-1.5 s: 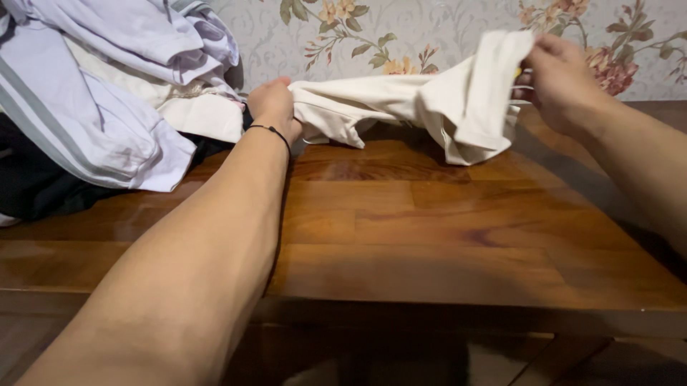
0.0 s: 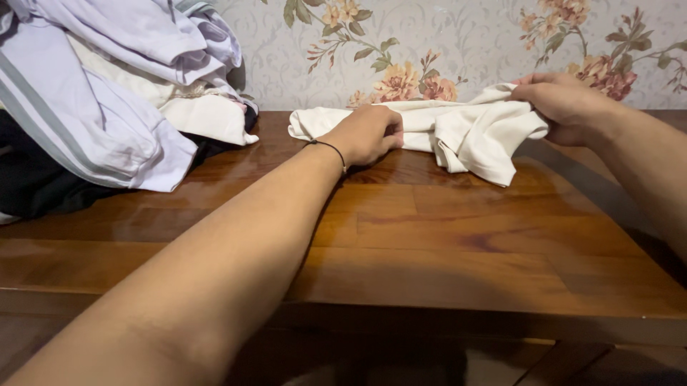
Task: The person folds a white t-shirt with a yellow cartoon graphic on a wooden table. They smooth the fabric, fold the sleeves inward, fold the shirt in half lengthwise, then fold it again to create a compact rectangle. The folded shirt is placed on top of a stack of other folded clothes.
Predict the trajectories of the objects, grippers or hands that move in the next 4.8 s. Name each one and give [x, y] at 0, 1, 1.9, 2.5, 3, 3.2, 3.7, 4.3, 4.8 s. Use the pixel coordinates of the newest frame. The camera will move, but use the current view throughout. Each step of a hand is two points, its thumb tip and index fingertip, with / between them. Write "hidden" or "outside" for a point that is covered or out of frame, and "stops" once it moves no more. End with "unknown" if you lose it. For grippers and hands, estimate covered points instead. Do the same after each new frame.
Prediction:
white t-shirt with yellow cartoon graphic: [440, 129] [431, 128] [441, 112] [443, 126] [466, 97] [463, 81] [465, 116] [451, 188] [467, 179]
left hand: [398, 142]/[394, 138] [441, 131]/[423, 107] [439, 106]/[432, 96] [443, 63]/[431, 55] [379, 79]/[376, 66] [346, 55]/[345, 45] [291, 5]/[367, 6] [427, 155]/[410, 137] [451, 190]/[438, 141]
right hand: [510, 93]/[505, 93] [489, 85]/[468, 70] [485, 47]/[484, 41] [462, 78]/[451, 70] outside/[602, 0] outside [615, 2]/[596, 5] [445, 132]/[453, 113] [481, 149]/[492, 129]

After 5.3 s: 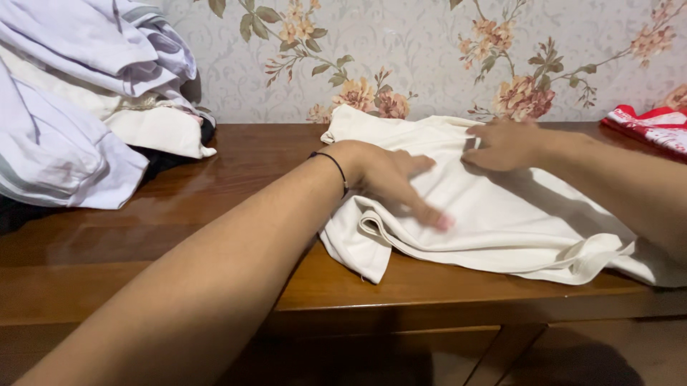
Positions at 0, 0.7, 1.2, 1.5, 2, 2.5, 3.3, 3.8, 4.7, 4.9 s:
white t-shirt with yellow cartoon graphic: [467, 198] [450, 195] [444, 207] [441, 206] [453, 192] [459, 197] [438, 206] [436, 203] [431, 201] [437, 199]
left hand: [437, 229]/[424, 165] [387, 167]/[349, 149] [398, 160]/[364, 143] [399, 172]/[359, 146] [402, 145]/[374, 109] [349, 131]/[327, 132] [295, 96]/[309, 104] [314, 118]/[325, 111] [269, 137]/[252, 131] [276, 139]/[264, 139]
right hand: [464, 158]/[468, 132] [444, 149]/[472, 158] [437, 172]/[475, 190] [437, 165]/[466, 164] [437, 132]/[461, 122] [460, 138]/[481, 132] [419, 136]/[438, 116] [424, 139]/[439, 121] [457, 134]/[482, 119] [479, 133]/[501, 132]

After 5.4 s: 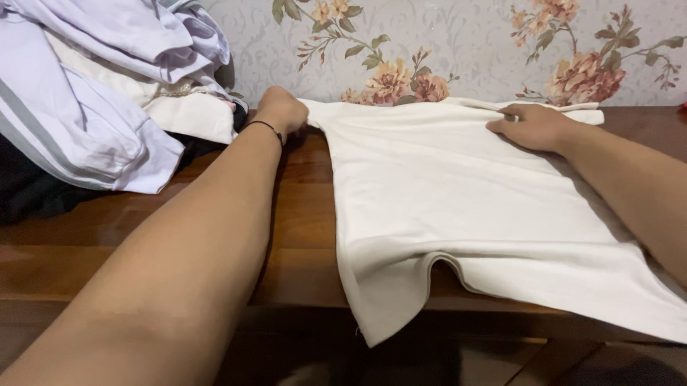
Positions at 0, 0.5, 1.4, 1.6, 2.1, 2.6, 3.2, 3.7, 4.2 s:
white t-shirt with yellow cartoon graphic: [472, 195] [468, 205] [460, 199] [459, 200] [461, 203] [460, 204] [455, 202] [443, 204] [443, 198]
left hand: [297, 116]/[299, 120] [353, 104]/[342, 86] [374, 149]/[329, 159] [380, 149]/[343, 164] [382, 168]/[346, 136] [383, 141]/[354, 154] [384, 140]/[354, 118] [383, 136]/[354, 118] [373, 141]/[353, 124]
right hand: [493, 128]/[506, 114] [496, 123]/[501, 119] [561, 111]/[556, 122] [561, 117]/[559, 119] [541, 125]/[586, 128] [568, 77]/[561, 71] [485, 138]/[504, 107] [457, 153]/[483, 143] [294, 303]/[276, 247]

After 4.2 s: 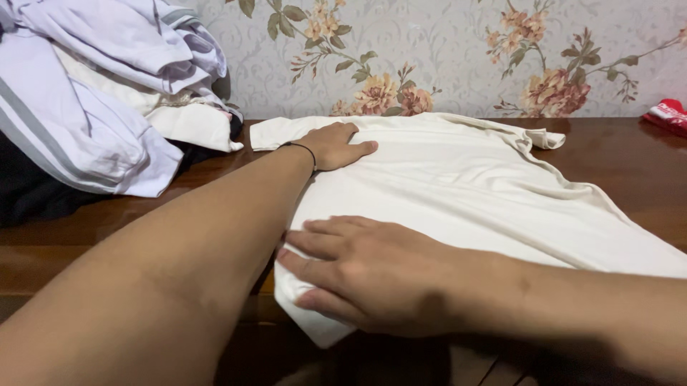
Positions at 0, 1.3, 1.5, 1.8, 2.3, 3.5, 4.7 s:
white t-shirt with yellow cartoon graphic: [440, 204] [430, 211] [443, 204] [430, 204] [447, 208] [447, 216] [418, 205]
left hand: [372, 149]/[353, 132] [366, 173]/[337, 148] [385, 167]/[351, 149] [346, 144]/[316, 127] [307, 127]/[291, 122] [291, 117]/[284, 106] [331, 142]/[307, 134]
right hand: [298, 303]/[280, 250] [500, 150]/[513, 137] [510, 139]/[521, 129] [478, 139]/[484, 130] [494, 134]/[511, 124] [345, 154]/[346, 138] [441, 137]/[464, 135]

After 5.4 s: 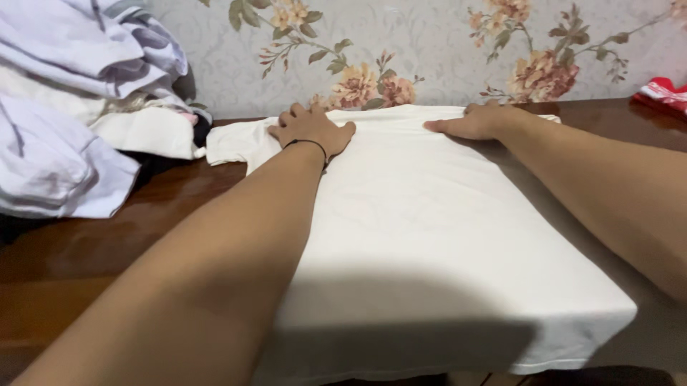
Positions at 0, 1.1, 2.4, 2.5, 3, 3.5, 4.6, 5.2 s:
white t-shirt with yellow cartoon graphic: [413, 204] [408, 213] [401, 205] [402, 207] [402, 210] [402, 207] [399, 212] [403, 214]
left hand: [355, 128]/[316, 104] [354, 145]/[318, 148] [245, 134]/[241, 127] [245, 134]/[239, 127] [236, 142]/[234, 149] [272, 116]/[278, 104] [313, 143]/[303, 116] [274, 175]/[274, 160]
right hand: [434, 127]/[473, 114] [462, 137]/[481, 123] [299, 127]/[305, 126] [297, 126]/[304, 127] [302, 130]/[307, 138] [314, 112]/[318, 104] [323, 108]/[319, 123] [319, 113]/[319, 113]

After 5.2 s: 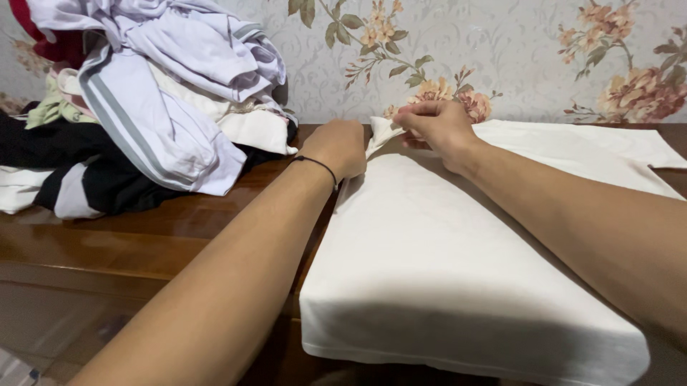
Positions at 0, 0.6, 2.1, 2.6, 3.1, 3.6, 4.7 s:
white t-shirt with yellow cartoon graphic: [472, 220] [474, 224] [560, 222] [544, 235] [545, 230] [544, 237] [546, 236]
left hand: [353, 171]/[353, 158] [350, 201]/[347, 176] [561, 308]/[560, 299] [447, 135]/[449, 120] [425, 133]/[423, 132] [437, 114]/[427, 125] [444, 128]/[435, 114]
right hand: [399, 118]/[399, 118] [403, 129]/[398, 118] [508, 107]/[507, 96] [514, 118]/[507, 99] [479, 129]/[477, 124] [461, 121]/[471, 120] [464, 160]/[471, 153]

